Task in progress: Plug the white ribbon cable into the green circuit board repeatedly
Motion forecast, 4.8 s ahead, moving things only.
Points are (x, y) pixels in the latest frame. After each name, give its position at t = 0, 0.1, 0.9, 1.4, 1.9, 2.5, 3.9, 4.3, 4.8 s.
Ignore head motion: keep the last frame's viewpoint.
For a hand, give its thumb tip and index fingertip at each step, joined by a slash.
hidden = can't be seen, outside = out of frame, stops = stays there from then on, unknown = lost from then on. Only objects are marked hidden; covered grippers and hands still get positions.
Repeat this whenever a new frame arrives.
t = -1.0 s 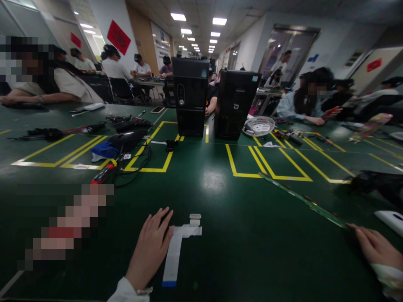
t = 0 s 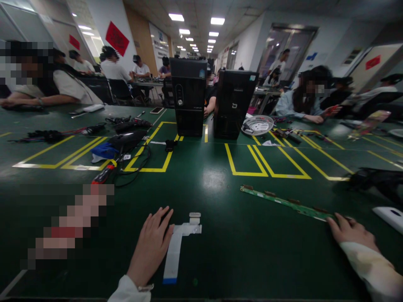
white ribbon cable: (178, 238) (178, 238) (178, 238) (178, 238) (178, 238) (191, 221) (191, 217) (191, 217) (196, 225)
long green circuit board: (292, 206) (277, 200) (194, 193) (195, 193) (191, 196) stops
left hand: (172, 227)/(172, 210) (173, 227)/(172, 210) (173, 227)/(173, 210) (173, 226)/(173, 211) (176, 230)/(178, 212) (215, 235)/(213, 216) (217, 229)/(215, 210) (214, 228)/(214, 210) (194, 228)/(196, 208)
right hand: (331, 215)/(337, 215) (315, 209)/(321, 207) (228, 209)/(230, 193) (227, 210)/(221, 199) (220, 218)/(215, 202) stops

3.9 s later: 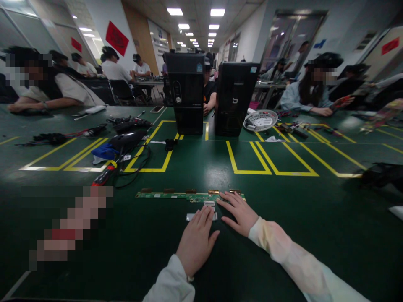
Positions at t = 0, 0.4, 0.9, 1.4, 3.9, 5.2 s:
white ribbon cable: (191, 218) (191, 218) (196, 227) (196, 227) (322, 199) (328, 190)
long green circuit board: (190, 195) (190, 196) (189, 196) (189, 196) (332, 188) (353, 194)
left hand: (217, 231)/(215, 211) (215, 229)/(215, 211) (194, 229)/(195, 209) (157, 229)/(155, 212) (160, 226)/(158, 209) (161, 227)/(158, 209)
right hand: (223, 218)/(217, 201) (223, 218)/(217, 202) (223, 217)/(217, 201) (223, 217)/(217, 201) (348, 219)/(345, 209) (339, 202)/(349, 205)

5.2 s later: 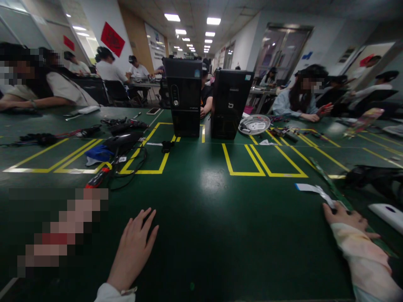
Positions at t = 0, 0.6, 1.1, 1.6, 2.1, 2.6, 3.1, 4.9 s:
white ribbon cable: (316, 190) (314, 198) (313, 202) (311, 202) (296, 208) (254, 217) (175, 246) (165, 251)
long green circuit board: (337, 193) (334, 190) (329, 193) (330, 196) (330, 196) (330, 196) (330, 196) hidden
right hand: (326, 201)/(335, 203) (328, 201)/(336, 207) (328, 208)/(335, 212) (322, 210)/(326, 207) (307, 214)/(304, 207) (264, 224)/(260, 212) (184, 270)/(181, 238) unknown

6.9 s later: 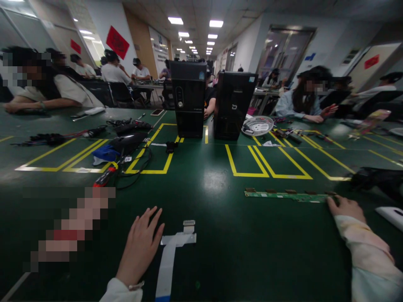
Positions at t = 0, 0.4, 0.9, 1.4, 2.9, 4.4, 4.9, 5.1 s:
white ribbon cable: (170, 251) (170, 251) (170, 251) (170, 251) (191, 226) stops
long green circuit board: (272, 194) (258, 191) (205, 190) (188, 190) (191, 200) stops
left hand: (163, 226)/(161, 210) (162, 226)/(160, 210) (163, 226)/(160, 210) (162, 226)/(161, 210) (217, 242)/(215, 221) (224, 238)/(218, 217) stops

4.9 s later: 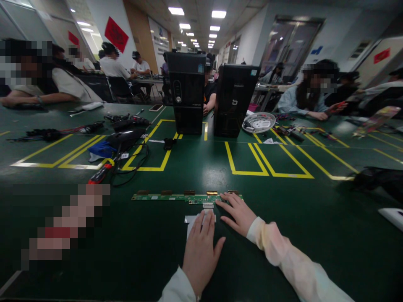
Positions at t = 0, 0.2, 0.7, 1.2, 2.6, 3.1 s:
left hand: (222, 236)/(216, 215) (221, 236)/(215, 215) (221, 234)/(215, 214) (217, 231)/(215, 214) (156, 223)/(153, 209) (158, 221)/(155, 207)
right hand: (222, 217)/(216, 202) (222, 217)/(216, 202) (221, 218)/(216, 202) (222, 219)/(216, 202) (222, 218)/(216, 202) (215, 229)/(206, 210)

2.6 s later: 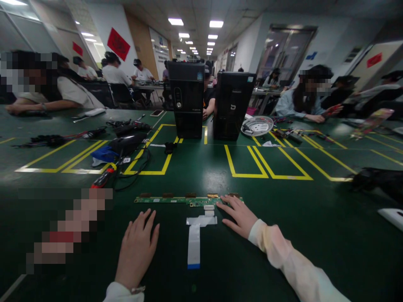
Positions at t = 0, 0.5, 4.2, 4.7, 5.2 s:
white ribbon cable: (195, 232) (195, 231) hidden (312, 217) (218, 226)
long green circuit board: (188, 200) (189, 201) (336, 193) stops
right hand: (223, 220)/(217, 204) (216, 232)/(207, 213) unknown

